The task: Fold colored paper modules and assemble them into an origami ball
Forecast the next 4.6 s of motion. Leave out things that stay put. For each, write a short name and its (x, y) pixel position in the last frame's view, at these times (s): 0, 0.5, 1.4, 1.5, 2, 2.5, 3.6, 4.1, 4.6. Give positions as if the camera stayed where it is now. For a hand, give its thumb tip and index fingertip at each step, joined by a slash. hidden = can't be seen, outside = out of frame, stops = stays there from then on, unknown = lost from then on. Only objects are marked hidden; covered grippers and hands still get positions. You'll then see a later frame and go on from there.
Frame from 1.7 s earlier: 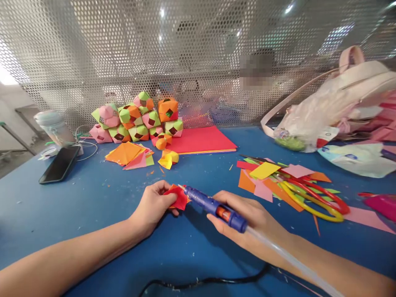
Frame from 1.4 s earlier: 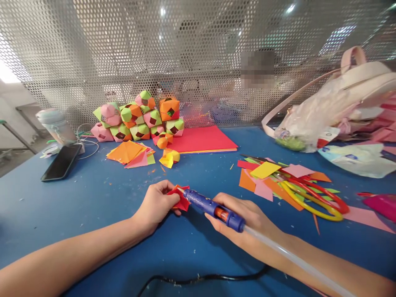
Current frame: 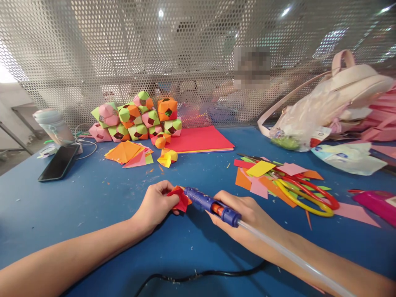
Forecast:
blue hot glue gun: (212, 205) (208, 209) (214, 176) stops
red and orange paper module: (180, 199) (180, 201) (178, 193) (178, 194) (192, 215) (197, 217) (194, 218) (198, 222) (194, 215)
left hand: (181, 198)/(177, 197) (183, 197)/(178, 198) (180, 192)/(173, 192) (180, 192)/(173, 192) (192, 211)/(187, 211) (194, 209)/(192, 209) (189, 204)/(190, 211) (193, 211)/(193, 213) (186, 209)/(185, 211)
right hand: (214, 211)/(216, 213) (215, 214)/(215, 216) (210, 183)/(209, 180) (213, 187)/(217, 185) (203, 209)/(199, 201) (199, 207)/(202, 211) (200, 209)/(199, 213) (202, 210)/(202, 216) (201, 203)/(191, 199)

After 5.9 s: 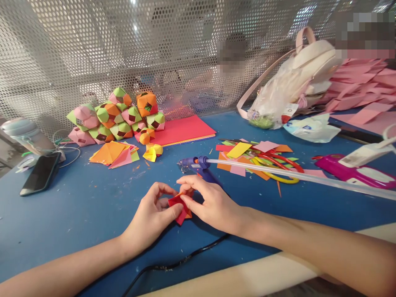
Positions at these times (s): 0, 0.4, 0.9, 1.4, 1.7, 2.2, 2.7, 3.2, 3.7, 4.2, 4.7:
blue hot glue gun: (196, 164) (196, 164) (196, 165) (192, 185) (189, 192) (189, 195) (193, 188) (194, 167) stops
red and orange paper module: (181, 207) (164, 192) (166, 193) (165, 194) (166, 197) (166, 197) (165, 195) (165, 195) (173, 205) (181, 211) (180, 212)
left hand: (182, 204)/(176, 199) (163, 184)/(159, 188) (166, 188)/(159, 188) (165, 191)/(161, 189) (166, 192)/(163, 190) (166, 193)/(163, 190) (166, 191)/(162, 190) (166, 189)/(161, 189) (173, 197)/(169, 198) (177, 200)/(175, 203) (174, 198)/(174, 205)
right hand: (185, 196)/(178, 186) (195, 188)/(193, 189) (200, 175)/(203, 176) (191, 193)/(200, 196) (189, 199)/(199, 201) (190, 200)/(200, 202) (192, 195)/(201, 198) (194, 173)/(199, 177) (194, 198)/(202, 203) (183, 200)/(185, 205) (184, 200)/(179, 205)

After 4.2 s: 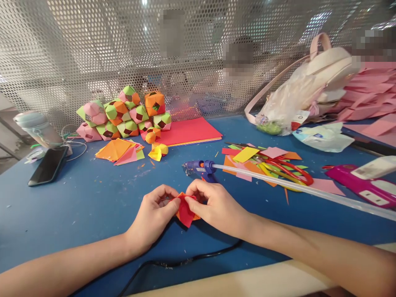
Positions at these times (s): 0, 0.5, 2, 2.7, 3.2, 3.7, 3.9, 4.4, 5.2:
red and orange paper module: (186, 210) (185, 211) (190, 218) (189, 217) (188, 219) (185, 206) (186, 207) (184, 205) (185, 209)
left hand: (182, 199)/(181, 202) (180, 197)/(179, 204) (183, 204)/(183, 211) (182, 204)/(181, 209) (181, 208)/(183, 210) (180, 202)/(175, 206) (184, 205)/(178, 204) (180, 196)/(181, 201) (184, 198)/(185, 199)
right hand: (189, 199)/(191, 204) (190, 200)/(185, 204) (187, 200)/(191, 208) (190, 203)/(183, 208) (189, 203)/(192, 214) (189, 200)/(191, 204) (192, 198)/(192, 206) (188, 201)/(184, 194) (188, 197)/(189, 204)

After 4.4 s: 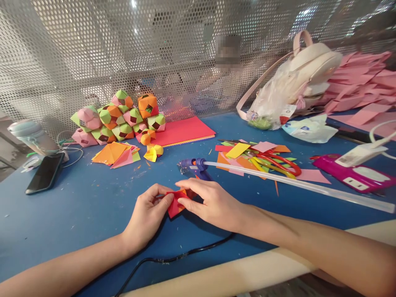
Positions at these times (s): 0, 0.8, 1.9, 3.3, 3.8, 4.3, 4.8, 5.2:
blue hot glue gun: (194, 166) (194, 166) (194, 167) (191, 199) (191, 196) (196, 180) (189, 192) (189, 193)
red and orange paper module: (178, 203) (179, 207) (169, 198) (165, 197) (165, 196) (163, 192) (165, 195) (164, 195)
left hand: (174, 195)/(175, 200) (178, 197)/(179, 198) (167, 187)/(165, 192) (165, 190)/(164, 193) (165, 189)/(163, 193) (162, 185)/(159, 188) (164, 189)/(163, 192) (163, 190)/(162, 193)
right hand: (182, 199)/(177, 193) (182, 195)/(183, 202) (203, 180)/(215, 182) (194, 202)/(200, 204) (194, 202)/(200, 203) (194, 190)/(201, 198) (190, 200)/(200, 203) (189, 199)/(200, 202)

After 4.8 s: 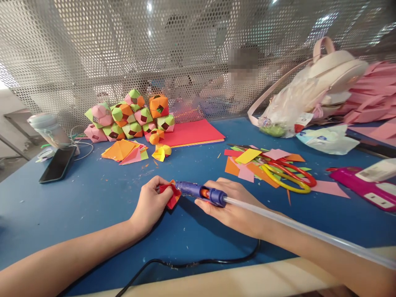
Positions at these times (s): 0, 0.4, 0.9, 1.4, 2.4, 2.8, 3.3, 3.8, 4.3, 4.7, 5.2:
blue hot glue gun: (200, 191) (200, 192) (207, 168) stops
red and orange paper module: (173, 194) (172, 194) (172, 191) (177, 197) (185, 210) (188, 211) (189, 214) (183, 197) (185, 203) (182, 207) (176, 195)
left hand: (173, 187)/(171, 191) (171, 188)/(170, 191) (173, 183)/(169, 187) (177, 187)/(174, 192) (181, 195)/(182, 202) (185, 199)/(186, 204) (185, 202)/(187, 207) (179, 194)/(174, 196) (186, 196)/(188, 198) (183, 200)/(182, 203) (177, 194)/(177, 189)
right hand: (199, 200)/(210, 205) (199, 199)/(209, 203) (202, 175)/(200, 177) (210, 191)/(227, 202) (194, 198)/(189, 203) (194, 198)/(194, 195) (194, 202)/(191, 197) (192, 197)/(189, 186) (190, 195)/(193, 201) (188, 199)/(187, 203) (196, 191)/(186, 191)

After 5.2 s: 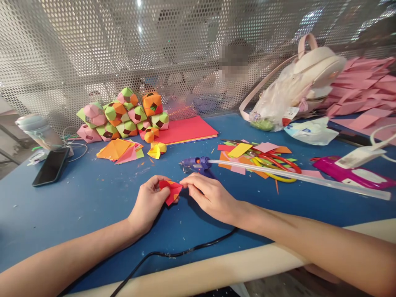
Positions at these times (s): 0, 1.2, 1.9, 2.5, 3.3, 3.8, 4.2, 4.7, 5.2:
red and orange paper module: (171, 191) (176, 192) (167, 181) (173, 187) (165, 197) (170, 188) (171, 189) (172, 196) (171, 183)
yellow and orange paper module: (154, 153) (154, 153) (154, 153) (154, 153) (154, 151) (153, 174) (148, 183) (145, 193) (151, 181)
left hand: (172, 190)/(172, 185) (176, 187)/(182, 181) (167, 181)/(166, 171) (171, 188)/(173, 175) (150, 152)/(153, 147) (149, 173)/(151, 168) (149, 181)/(151, 175) (144, 202)/(157, 188) (148, 190)/(154, 177)
right hand: (190, 186)/(181, 187) (185, 193)/(179, 187) (214, 187)/(222, 198) (176, 187)/(177, 187) (171, 192)/(173, 193) (173, 187)/(177, 185) (179, 194)/(172, 189) (174, 203)/(168, 193) (173, 188)/(169, 180)

